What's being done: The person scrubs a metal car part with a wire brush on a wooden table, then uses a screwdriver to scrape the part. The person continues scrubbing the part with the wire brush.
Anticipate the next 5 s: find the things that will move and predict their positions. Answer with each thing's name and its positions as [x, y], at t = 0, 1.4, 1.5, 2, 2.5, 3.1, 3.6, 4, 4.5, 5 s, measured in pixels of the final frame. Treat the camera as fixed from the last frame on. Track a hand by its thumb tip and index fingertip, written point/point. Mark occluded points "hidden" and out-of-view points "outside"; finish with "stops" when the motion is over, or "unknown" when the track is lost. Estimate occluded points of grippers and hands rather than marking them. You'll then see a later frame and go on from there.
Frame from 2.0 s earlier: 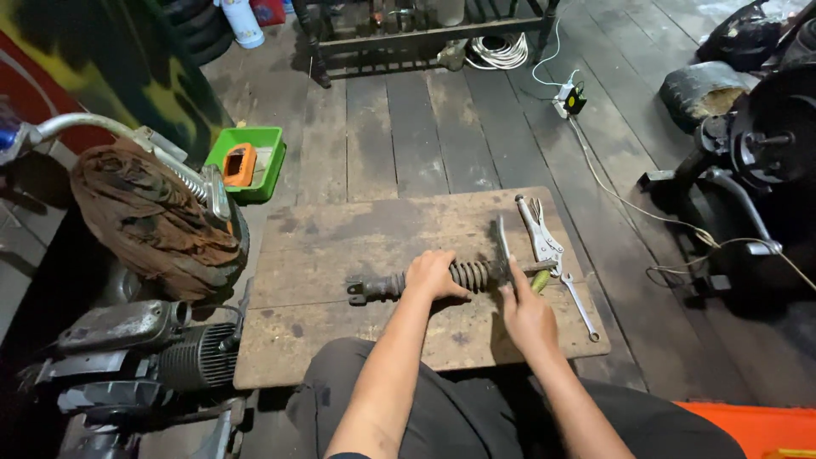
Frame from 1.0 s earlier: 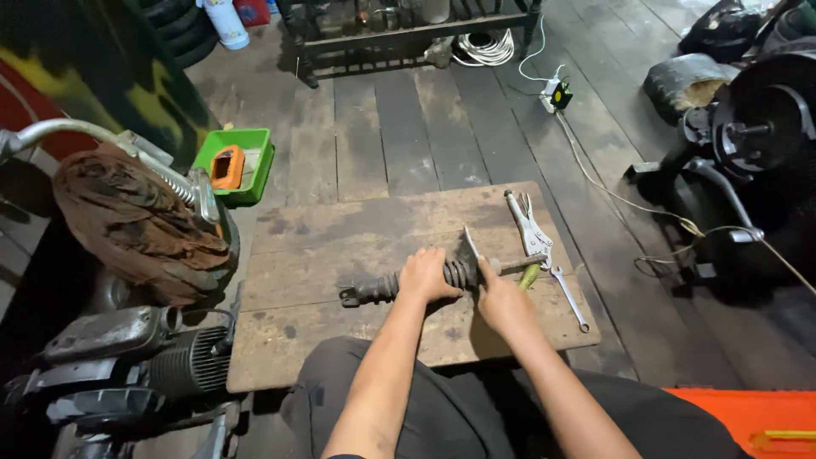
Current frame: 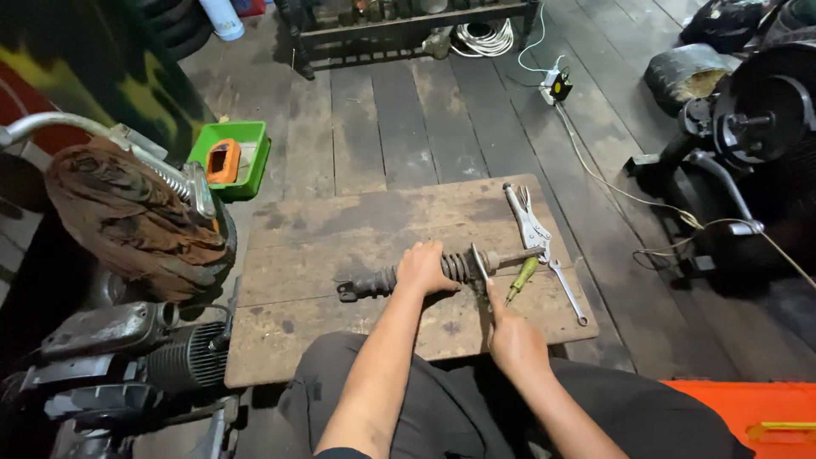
wire brush with red handle: [487, 280] [485, 274] [491, 287] [488, 257] [491, 265] [491, 278] stops
right hand: [496, 326]/[489, 287] [485, 309]/[485, 279] [494, 324]/[494, 289] [485, 284]/[489, 255] [498, 296]/[497, 263] [493, 313]/[496, 277] [504, 313]/[503, 273] [507, 312]/[506, 268] [507, 318]/[506, 274] [501, 316]/[501, 273]

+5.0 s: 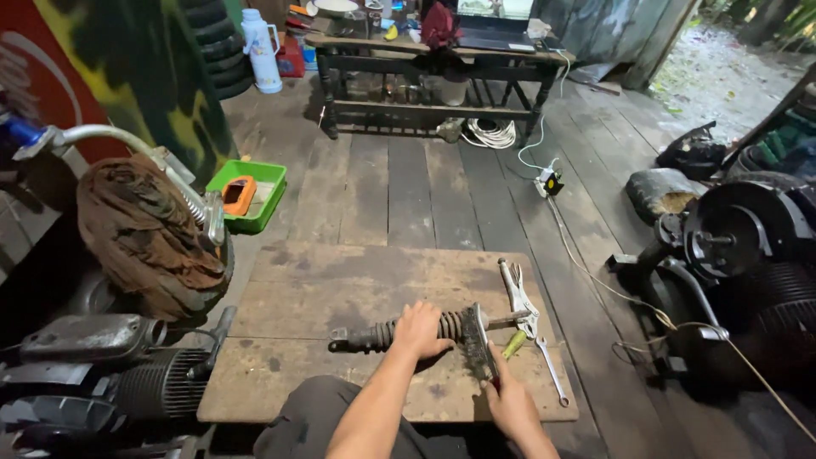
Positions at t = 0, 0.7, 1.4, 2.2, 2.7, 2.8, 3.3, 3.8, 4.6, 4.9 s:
wire brush with red handle: [485, 348] [484, 333] [477, 332] [484, 346] [465, 317] [464, 316] [464, 308] [480, 356] [475, 343] [474, 341]
left hand: [454, 345]/[437, 315] [456, 337]/[441, 303] [443, 307]/[434, 314] stops
right hand: [487, 385]/[491, 342] [483, 364]/[491, 329] [479, 365]/[484, 332] [486, 387]/[484, 349] [470, 342]/[466, 321] [469, 337]/[466, 320] [474, 336]/[469, 303] [480, 389]/[484, 351] [476, 377]/[481, 336] [474, 379]/[480, 336]

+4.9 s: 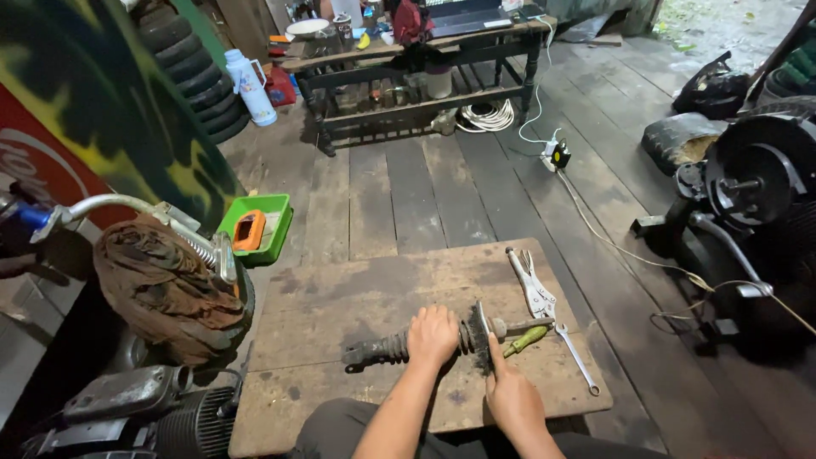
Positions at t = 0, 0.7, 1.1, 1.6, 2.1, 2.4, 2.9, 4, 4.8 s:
wire brush with red handle: [487, 339] [481, 319] [489, 347] [481, 323] [487, 320] [488, 349] [470, 314] [475, 326] [475, 332]
left hand: [451, 314]/[443, 318] [452, 312]/[445, 319] [450, 313]/[444, 319] [450, 315]/[443, 322] [451, 312]/[443, 320] [449, 312]/[444, 320] [449, 314]/[443, 320] [450, 314]/[444, 319] [456, 359]/[442, 332]
right hand: [492, 379]/[493, 333] [485, 354]/[484, 315] [495, 385]/[493, 340] [491, 362]/[484, 319] [495, 356]/[491, 317] [496, 388]/[489, 341] [481, 347]/[470, 316] [491, 363]/[480, 322] [487, 368]/[479, 328]

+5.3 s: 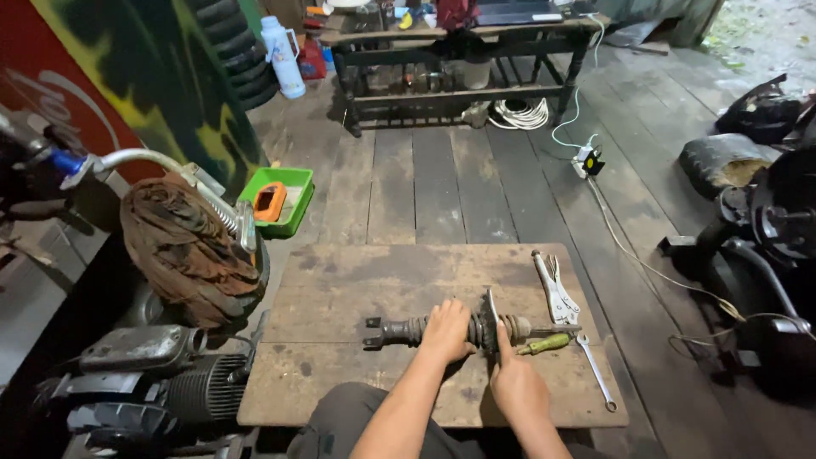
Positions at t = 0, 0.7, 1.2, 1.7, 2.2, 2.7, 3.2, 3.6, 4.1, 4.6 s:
wire brush with red handle: [495, 326] [493, 316] [490, 320] [511, 316] [522, 346] [513, 348] [498, 313] [553, 372] [576, 357] [583, 365]
right hand: [501, 366]/[500, 324] [495, 353]/[496, 311] [497, 357]/[494, 317] [508, 354]/[506, 315] [525, 390]/[522, 349] [519, 395]/[519, 353] [504, 355]/[498, 315] [548, 400]/[559, 378] [544, 378]/[574, 358] [534, 362]/[529, 356]

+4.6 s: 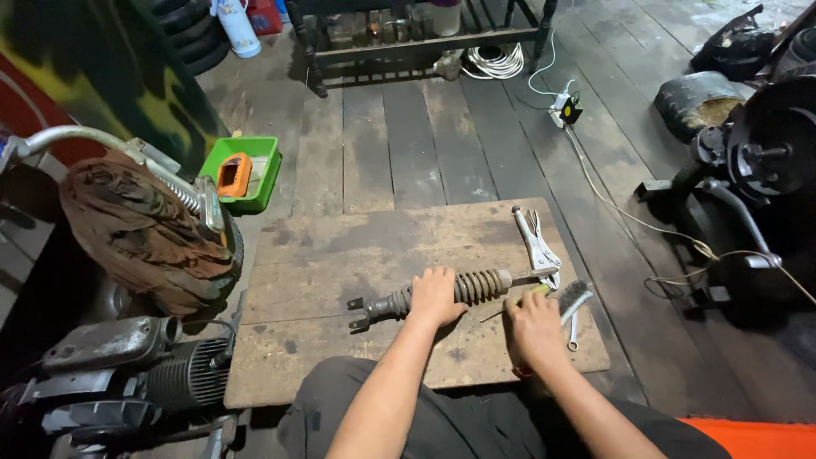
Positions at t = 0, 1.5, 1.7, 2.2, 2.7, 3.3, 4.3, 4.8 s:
screwdriver with yellow-green handle: [516, 300] [485, 308] [487, 308] [490, 308] hidden hidden hidden hidden
right hand: [518, 316]/[512, 310] [482, 327]/[479, 302] [482, 321]/[479, 300] [483, 323]/[477, 302] [480, 308]/[474, 293] [484, 325]/[477, 301] [488, 317]/[480, 297] [486, 323]/[478, 302]

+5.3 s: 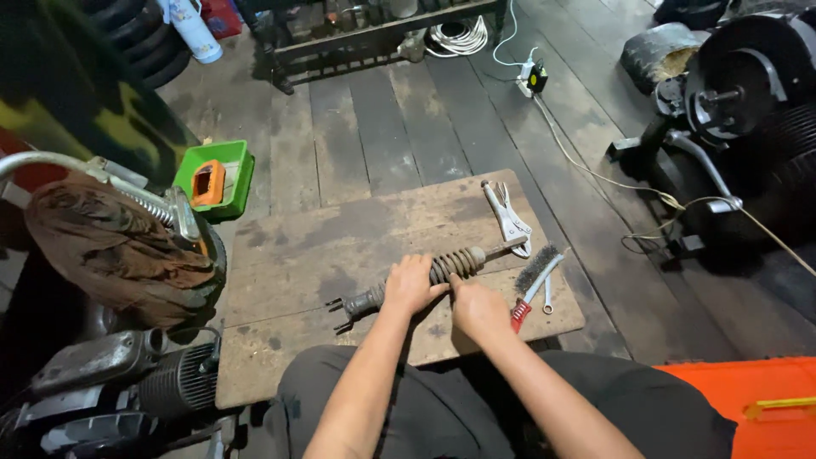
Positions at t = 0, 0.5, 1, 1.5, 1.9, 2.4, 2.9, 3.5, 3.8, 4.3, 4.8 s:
screwdriver with yellow-green handle: hidden hidden hidden hidden hidden hidden [474, 301] [475, 303] [470, 309] [467, 303] [451, 300]
right hand: [464, 298]/[453, 278] [461, 304]/[453, 285] [457, 298]/[453, 281] [460, 302]/[453, 285] [454, 295]/[453, 278] [451, 292]/[454, 285] [469, 304]/[469, 285] [472, 314]/[469, 296] [469, 317]/[466, 299] [467, 313]/[466, 295] [454, 305]/[452, 285]

